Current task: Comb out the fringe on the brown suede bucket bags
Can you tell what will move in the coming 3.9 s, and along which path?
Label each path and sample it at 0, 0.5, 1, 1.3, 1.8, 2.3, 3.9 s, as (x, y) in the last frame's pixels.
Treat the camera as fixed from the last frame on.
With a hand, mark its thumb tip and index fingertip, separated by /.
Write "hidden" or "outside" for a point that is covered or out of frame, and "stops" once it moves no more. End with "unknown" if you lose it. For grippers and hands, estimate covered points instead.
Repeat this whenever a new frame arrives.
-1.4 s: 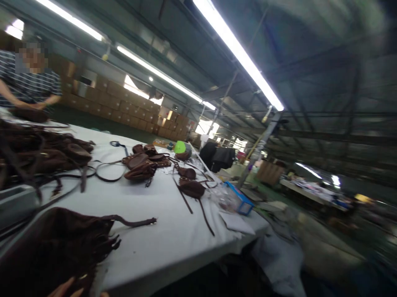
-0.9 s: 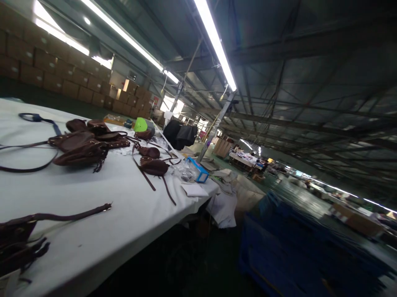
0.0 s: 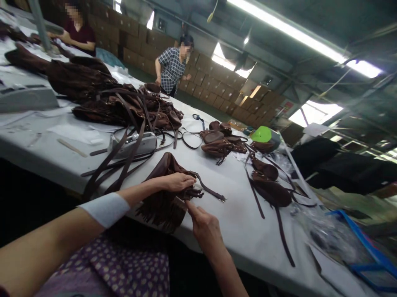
small gray comb: (182, 200) (167, 215) (178, 232) (186, 243) (186, 251) (186, 210) (194, 251)
left hand: (193, 182)/(196, 183) (188, 193)/(189, 185) (187, 194)/(189, 183) (185, 198)/(184, 190) (181, 217)/(179, 218) (184, 205)/(186, 210) unknown
right hand: (192, 214)/(184, 201) (180, 223)/(172, 212) unknown

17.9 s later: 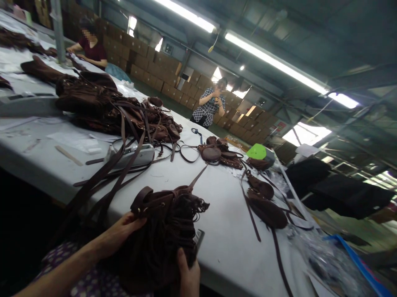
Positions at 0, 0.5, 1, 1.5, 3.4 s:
brown suede fringed bucket bag: (161, 235) (153, 240) (167, 247) (155, 233) (175, 183)
small gray comb: hidden (191, 245) (208, 263) (207, 220) (181, 238)
left hand: (146, 214)/(150, 213) (130, 202)/(126, 195) (160, 216)/(159, 220) unknown

